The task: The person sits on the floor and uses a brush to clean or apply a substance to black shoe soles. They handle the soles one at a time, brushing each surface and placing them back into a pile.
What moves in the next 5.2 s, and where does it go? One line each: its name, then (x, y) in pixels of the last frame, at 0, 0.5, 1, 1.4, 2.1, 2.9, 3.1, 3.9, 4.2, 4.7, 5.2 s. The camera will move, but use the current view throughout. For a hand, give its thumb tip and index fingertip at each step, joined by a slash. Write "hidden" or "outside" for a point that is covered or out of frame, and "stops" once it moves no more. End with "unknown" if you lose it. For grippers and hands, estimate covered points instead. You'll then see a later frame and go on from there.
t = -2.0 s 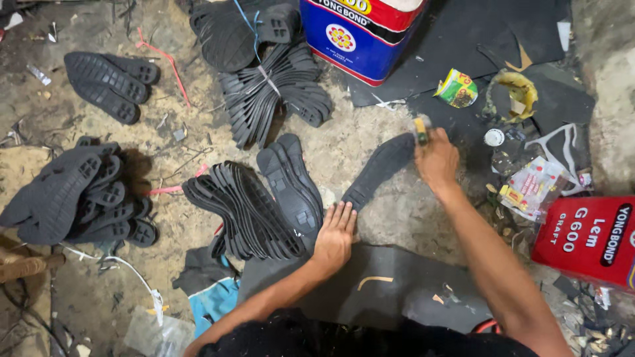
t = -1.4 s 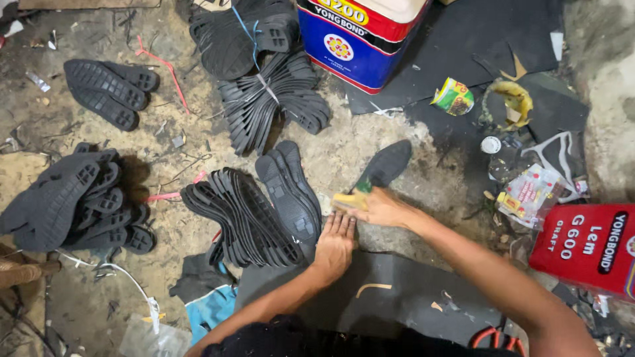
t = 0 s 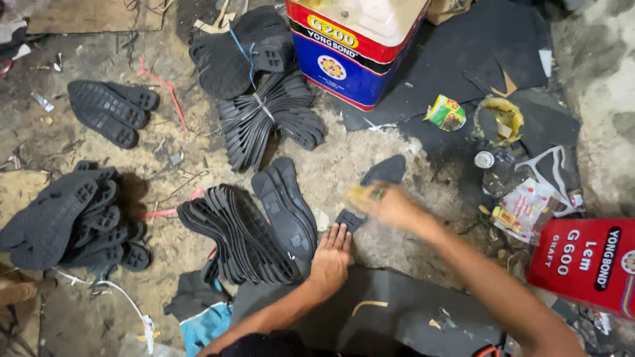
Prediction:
wooden paintbrush with green tip: (365, 196) (449, 212) (445, 202) (398, 163) (410, 151) (491, 192) (477, 187) (484, 191) (496, 192) (492, 192) (355, 223)
black rubber shoe sole: (369, 193) (377, 198) (362, 195) (361, 196) (361, 194) (195, 148) (345, 184) (362, 225) (275, 148) (361, 202) (358, 203)
left hand: (346, 260)/(346, 234) (391, 190)/(385, 165) (354, 234)/(336, 205) (346, 255)/(345, 234) (352, 257)/(348, 233) (230, 166)/(201, 149) (330, 209)/(346, 189) (358, 241)/(374, 230) (272, 172)/(273, 146) (351, 230)/(363, 213) (335, 227)/(340, 218)
right hand: (362, 209)/(349, 208) (426, 206)/(436, 198) (418, 199)/(423, 196) (397, 167)/(398, 156) (400, 154)/(407, 151) (463, 181)/(476, 172) (453, 180)/(469, 170) (462, 180)/(479, 171) (469, 184)/(488, 170) (462, 181)/(480, 168) (366, 209)/(368, 190)

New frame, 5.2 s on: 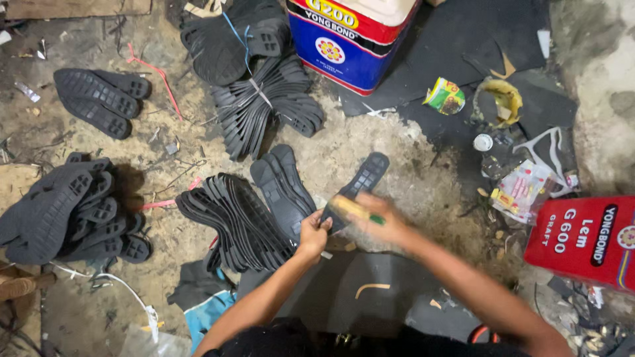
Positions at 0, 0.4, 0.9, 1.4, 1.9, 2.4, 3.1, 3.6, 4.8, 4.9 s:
wooden paintbrush with green tip: (354, 210) (346, 210) (406, 143) (415, 177) (371, 201) (399, 154) (389, 166) (364, 200) (375, 194) (376, 203)
black rubber shoe sole: (356, 190) (358, 190) (356, 191) (379, 182) (378, 176) (373, 181) (371, 182) (378, 176) stops
left hand: (334, 216)/(338, 207) (335, 215)/(340, 207) (337, 213)/(342, 204) (358, 229)/(361, 197) (351, 235)/(351, 212) (348, 239)/(349, 213) (344, 239)/(350, 214) (350, 241)/(351, 213) stops
right hand: (364, 196)/(366, 177) (348, 204)/(347, 192) (391, 152)/(398, 139) (393, 176)/(389, 176) (374, 191)/(377, 181) (391, 168)/(392, 156) (370, 172)/(373, 167) (370, 198)/(366, 185) (368, 199)/(377, 180) (379, 219)/(379, 204)

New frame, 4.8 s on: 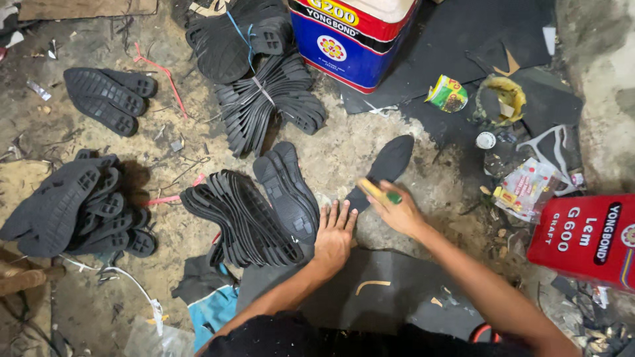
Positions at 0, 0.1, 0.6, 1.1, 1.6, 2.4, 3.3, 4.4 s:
wooden paintbrush with green tip: (378, 191) (379, 201) (417, 136) (448, 184) (418, 125) (431, 182) (430, 185) (385, 159)
black rubber shoe sole: (380, 176) (380, 174) (379, 175) (383, 171) (357, 185) (219, 125) (92, 95) (92, 95)
black rubber shoe sole: (284, 199) (284, 199) (284, 199) (284, 199) (284, 199) (284, 199) (335, 174) (367, 185)
left hand: (350, 237)/(353, 210) (352, 237)/(354, 210) (353, 238)/(355, 209) (363, 205)/(360, 188) (337, 212)/(339, 198) (205, 149)/(208, 137) (330, 171)/(315, 140) (351, 244)/(352, 219)
right hand: (370, 197)/(379, 178) (382, 217)/(382, 203) (404, 135)/(413, 129) (420, 179)/(425, 175) (396, 144)/(401, 138) (408, 184)/(413, 181) (408, 190)/(412, 185) (379, 168)/(376, 153)

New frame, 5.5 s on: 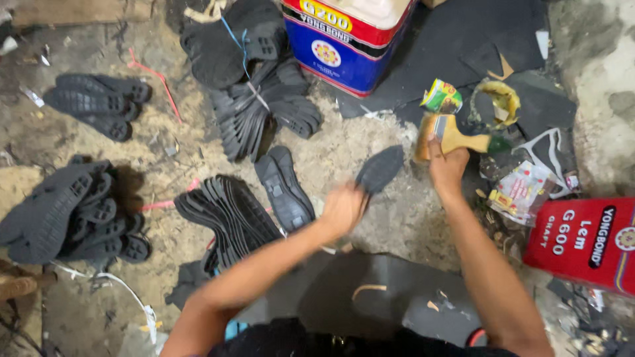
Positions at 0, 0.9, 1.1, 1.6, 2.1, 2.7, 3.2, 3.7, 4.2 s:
wooden paintbrush with green tip: (455, 140) (381, 202) (399, 160) (406, 148) (449, 159) (483, 177) (476, 175) (476, 172) (432, 180)
black rubber shoe sole: (371, 179) (365, 183) (365, 188) (367, 186) (372, 181) (177, 134) (324, 161) (346, 171) (348, 186)
left hand: (370, 198)/(362, 195) (337, 235)/(339, 211) (340, 245)/(342, 221) (339, 243)/(342, 218) (349, 214)/(340, 198) (214, 147)/(187, 126) (331, 173)/(334, 158) (334, 208)/(353, 181) (335, 213)/(335, 199)
right hand: (433, 131)/(435, 131) (368, 204)/(378, 186) (402, 170)/(409, 151) (394, 158)/(401, 151) (426, 154)/(433, 149) (454, 169)/(462, 164) (447, 169)/(452, 160) (451, 165)/(461, 153) (408, 179)/(414, 173)

